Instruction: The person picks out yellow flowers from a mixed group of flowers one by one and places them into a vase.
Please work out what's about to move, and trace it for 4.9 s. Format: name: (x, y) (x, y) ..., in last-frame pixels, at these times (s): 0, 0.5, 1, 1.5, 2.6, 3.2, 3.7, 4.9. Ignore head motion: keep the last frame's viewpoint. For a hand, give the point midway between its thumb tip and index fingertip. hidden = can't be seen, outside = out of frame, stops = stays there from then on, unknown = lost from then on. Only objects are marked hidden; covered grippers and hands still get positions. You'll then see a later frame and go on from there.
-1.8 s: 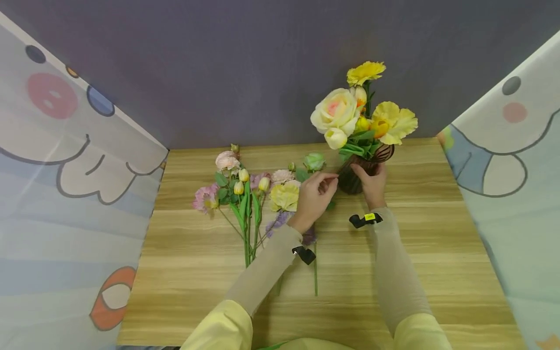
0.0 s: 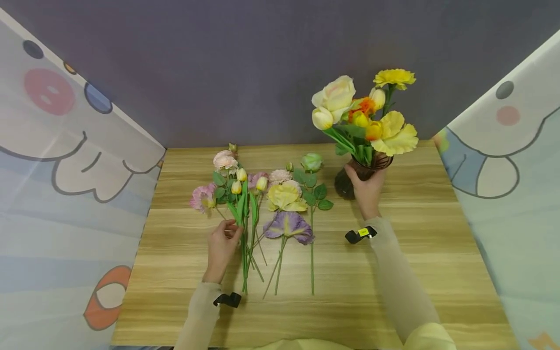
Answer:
pale yellow tulip: (240, 216) (241, 216) (240, 216) (236, 210) (234, 194) (235, 155) (249, 114) (357, 116)
left hand: (236, 228) (238, 233) (238, 235) (237, 228) (241, 209) (252, 172) (278, 130) (364, 137)
right hand: (364, 156) (373, 161) (371, 162) (374, 161) (368, 165) (365, 166) stops

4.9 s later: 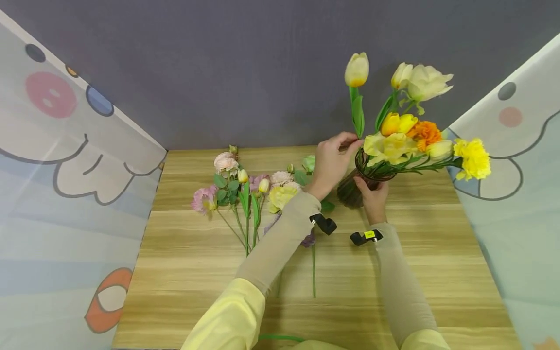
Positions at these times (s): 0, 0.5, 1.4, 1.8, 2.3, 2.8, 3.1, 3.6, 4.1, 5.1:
pale yellow tulip: (359, 119) (367, 138) stops
pale yellow tulip: (256, 219) (256, 219) (256, 219) (256, 219) (256, 219) (256, 219) (256, 219) (257, 218) (258, 218) (260, 187)
left hand: (366, 139) (358, 163) (306, 195) (282, 203) (261, 212) (253, 219) (251, 220) (253, 221) (254, 222) (256, 190)

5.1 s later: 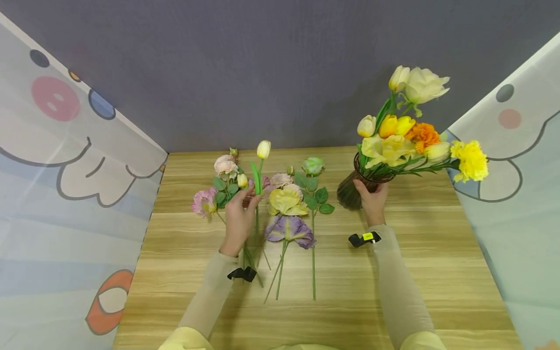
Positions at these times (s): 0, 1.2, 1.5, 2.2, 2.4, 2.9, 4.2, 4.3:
pale yellow tulip: (258, 189) (273, 96) (298, 98) (356, 140) (358, 155) stops
left hand: (255, 192) (286, 104) (313, 106) (355, 142) (350, 153) (327, 181) (282, 216) (281, 217)

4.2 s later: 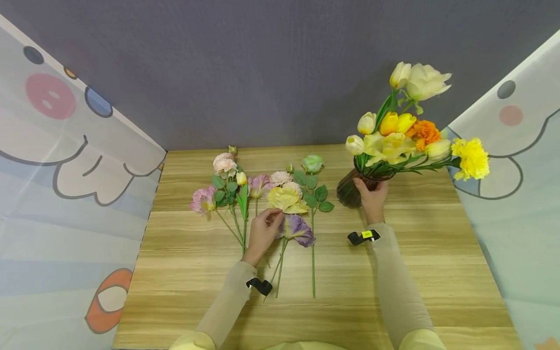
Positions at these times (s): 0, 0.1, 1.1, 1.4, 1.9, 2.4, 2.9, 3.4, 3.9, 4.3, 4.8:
ruffled yellow iris: (286, 200) (286, 200) (286, 200) (286, 200) (286, 200) (287, 199) (289, 193) (292, 184) (307, 178) (302, 159) (304, 141)
left hand: (282, 214) (280, 215) (271, 227) (272, 228) (272, 228) (272, 227) (274, 220) (278, 209) (286, 198) (300, 179) (328, 165)

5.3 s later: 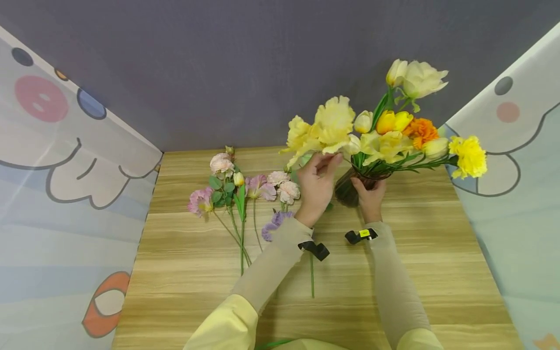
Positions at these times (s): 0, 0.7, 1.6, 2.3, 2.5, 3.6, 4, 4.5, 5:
pale yellow tulip: (242, 208) (242, 208) (242, 208) (242, 208) (242, 208) (242, 208) (241, 208) (240, 207) (243, 196)
ruffled yellow iris: (322, 133) (328, 135) (341, 141) stops
left hand: (342, 157) (348, 153) (351, 164) (302, 199) (290, 205) (244, 223) (240, 224) (236, 220) (240, 210)

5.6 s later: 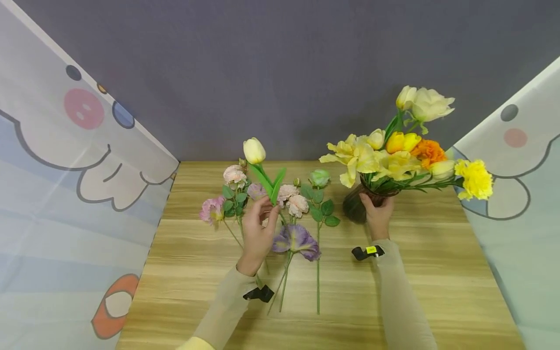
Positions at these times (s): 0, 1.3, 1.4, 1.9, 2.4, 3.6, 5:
dark glass vase: (363, 199) (363, 199) (363, 199) (363, 199) (363, 199) (362, 199) (375, 185)
pale yellow tulip: (272, 193) (366, 158) (372, 153) (370, 171) (371, 183) (382, 176) (382, 176)
left hand: (275, 204) (370, 167) (374, 167) (374, 178) (369, 190) (330, 213) (262, 234)
right hand: (374, 186) (373, 186) (374, 186) (375, 189) (375, 187) (375, 182) (391, 173)

